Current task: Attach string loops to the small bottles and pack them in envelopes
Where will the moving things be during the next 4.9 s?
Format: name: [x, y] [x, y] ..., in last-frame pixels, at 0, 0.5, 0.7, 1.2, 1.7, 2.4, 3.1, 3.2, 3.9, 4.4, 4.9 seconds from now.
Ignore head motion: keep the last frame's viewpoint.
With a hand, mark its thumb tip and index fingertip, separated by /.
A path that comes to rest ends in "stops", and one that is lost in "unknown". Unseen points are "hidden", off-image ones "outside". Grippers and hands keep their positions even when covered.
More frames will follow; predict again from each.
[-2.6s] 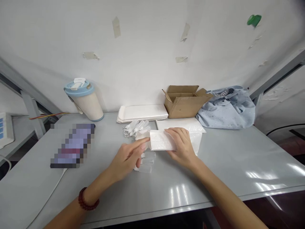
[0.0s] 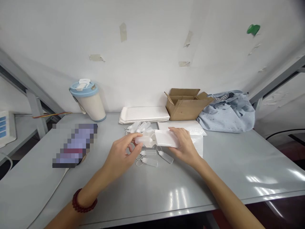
white bubble envelope: [176, 140] [180, 143] [178, 146] [177, 149] [177, 147] [185, 147] [180, 142] [179, 141] [177, 142] [174, 145] [175, 145]
small clear bottle with loop: [143, 139] [150, 145] hidden hidden hidden hidden hidden hidden hidden hidden hidden
left hand: [142, 143]/[143, 137] [145, 148]/[152, 141] [149, 149]/[151, 148] [146, 150]/[148, 160] [146, 158]/[144, 169] [152, 172]/[159, 174] [151, 164]/[162, 162] [149, 160]/[160, 159] [149, 154]/[156, 150] [148, 148]/[139, 130] [144, 148]/[145, 147]
right hand: [172, 145]/[168, 129] [170, 147]/[166, 132] [168, 150]/[163, 135] [167, 154]/[158, 141] [166, 154]/[157, 142] [157, 155]/[152, 147] [160, 156]/[150, 145] [161, 152]/[154, 139] [169, 143]/[158, 136] [166, 150]/[158, 142] [164, 154]/[157, 147]

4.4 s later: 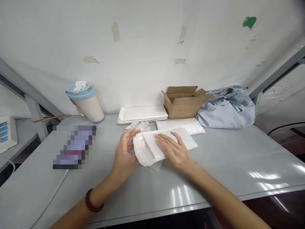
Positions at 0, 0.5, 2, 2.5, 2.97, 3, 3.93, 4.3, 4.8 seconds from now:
white bubble envelope: [166, 144] [165, 144] [174, 132] [183, 125] stops
white bubble envelope: [142, 113] [142, 113] [142, 113] [142, 113] [144, 113] [144, 113] [144, 117] [158, 128] [170, 149]
left hand: [145, 147]/[136, 129] [142, 148]/[142, 147] [148, 141]/[149, 146] [168, 130]/[167, 130] [150, 118]/[151, 116] [149, 118]/[150, 116] [148, 124]/[148, 129] [135, 129]/[134, 123] [152, 150]/[151, 153]
right hand: [163, 148]/[155, 141] [161, 152]/[154, 146] [162, 144]/[164, 142] [175, 132]/[170, 129] [169, 131]/[163, 126] [169, 131]/[163, 126] [165, 134]/[165, 123] [175, 134]/[169, 138] [153, 164]/[148, 141]

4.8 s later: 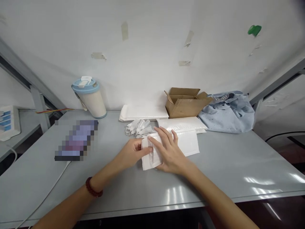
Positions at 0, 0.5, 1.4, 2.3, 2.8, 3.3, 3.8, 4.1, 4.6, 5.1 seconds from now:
white bubble envelope: [170, 148] [173, 141] [181, 136] [178, 141] [177, 140] [177, 140] [175, 144] [175, 144] [175, 145] [181, 136]
small clear bottle with loop: [158, 161] [158, 161] [144, 134] hidden hidden hidden hidden hidden hidden hidden
small clear bottle with loop: [147, 160] [147, 160] [147, 160] [147, 160] [148, 165] [135, 133] [148, 145] hidden hidden hidden
left hand: [153, 148]/[151, 150] [146, 137]/[141, 148] [141, 139]/[140, 140] [145, 145]/[154, 142] [146, 167]/[156, 165] [132, 134]/[132, 128] [150, 148]/[150, 145] [149, 146]/[147, 148] [147, 146]/[151, 151] [145, 148]/[151, 148]
right hand: [152, 161]/[149, 138] [167, 145]/[164, 132] [174, 139]/[170, 127] [168, 144]/[163, 133] [169, 143]/[164, 132] [169, 142]/[165, 131] [165, 147]/[160, 136] [167, 147]/[160, 137] [166, 147]/[160, 137] [173, 139]/[170, 128]

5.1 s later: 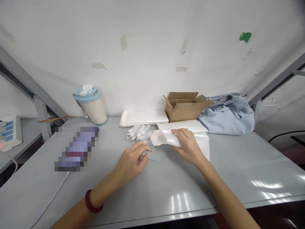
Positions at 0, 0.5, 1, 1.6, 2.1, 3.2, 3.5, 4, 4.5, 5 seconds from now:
white bubble envelope: [181, 141] [182, 141] [182, 144] [177, 146] [175, 149] [169, 155] [171, 153] [169, 155] [174, 155] [183, 150]
small clear bottle with loop: [152, 157] [154, 155] [144, 141] hidden hidden hidden hidden hidden hidden hidden
left hand: [146, 154]/[152, 153] [150, 159]/[158, 154] [140, 145]/[141, 138] [148, 148]/[151, 148] [152, 151]/[151, 151] [150, 153]/[150, 152] [146, 143]/[145, 150] [143, 142]/[135, 153] [143, 143]/[145, 149] [150, 149]/[149, 158]
right hand: [174, 143]/[171, 133] [174, 144]/[171, 132] [173, 147]/[168, 135] [170, 149]/[163, 138] [169, 151]/[163, 140] [158, 160]/[150, 148] [160, 158]/[151, 150] [164, 153]/[154, 146] [160, 158]/[153, 151] [163, 150]/[167, 149]

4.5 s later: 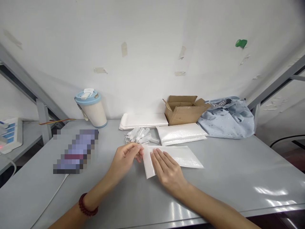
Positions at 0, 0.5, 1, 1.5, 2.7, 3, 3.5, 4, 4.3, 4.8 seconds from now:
white bubble envelope: [172, 159] [179, 155] [184, 127] [182, 129] stops
white bubble envelope: [143, 120] [143, 120] [143, 120] [143, 120] [145, 119] [145, 119] [145, 114] [148, 131] [158, 137] [152, 149]
left hand: [141, 146]/[144, 153] [148, 153]/[148, 161] [168, 128]/[165, 136] [165, 132]/[165, 133] [148, 125]/[148, 122] [148, 125]/[147, 122] [146, 115]/[145, 118] [151, 143]/[152, 146] [139, 140]/[141, 139] [134, 141]/[134, 143]
right hand: [158, 162]/[151, 155] [161, 153]/[165, 152] [183, 132]/[189, 122] [179, 135]/[176, 125] [176, 137]/[171, 129] [177, 137]/[171, 128] [178, 137]/[171, 129] [166, 141]/[173, 127] [171, 145]/[165, 146] [157, 161]/[154, 150]

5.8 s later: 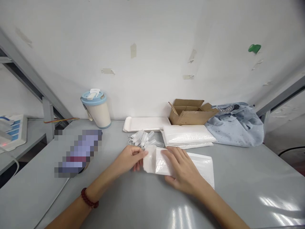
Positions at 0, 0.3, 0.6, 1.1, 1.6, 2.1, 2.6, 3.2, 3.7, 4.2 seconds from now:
white bubble envelope: [179, 164] [185, 158] [184, 159] [184, 160] [183, 161] [181, 165] [182, 160] [184, 160] [180, 163] [184, 157]
small clear bottle with loop: hidden [138, 148] [137, 147] [138, 146] [143, 148] [153, 155] hidden hidden hidden hidden
small clear bottle with loop: hidden hidden hidden hidden hidden [151, 138] [149, 137] [143, 135] [150, 153] hidden
left hand: [148, 151]/[142, 161] [144, 148]/[140, 148] [141, 147]/[140, 152] [140, 146]/[140, 149] [143, 144]/[142, 148] [153, 156]/[155, 154] [144, 143]/[145, 140] [135, 139]/[136, 141] [145, 150]/[148, 154] [144, 151]/[145, 149]
right hand: [169, 171]/[162, 152] [175, 162]/[170, 146] [173, 162]/[168, 147] [172, 163]/[166, 148] [170, 165]/[165, 149] [167, 169]/[161, 152] [171, 162]/[166, 147] [171, 160]/[167, 146] [168, 168]/[162, 150] [173, 160]/[170, 145]

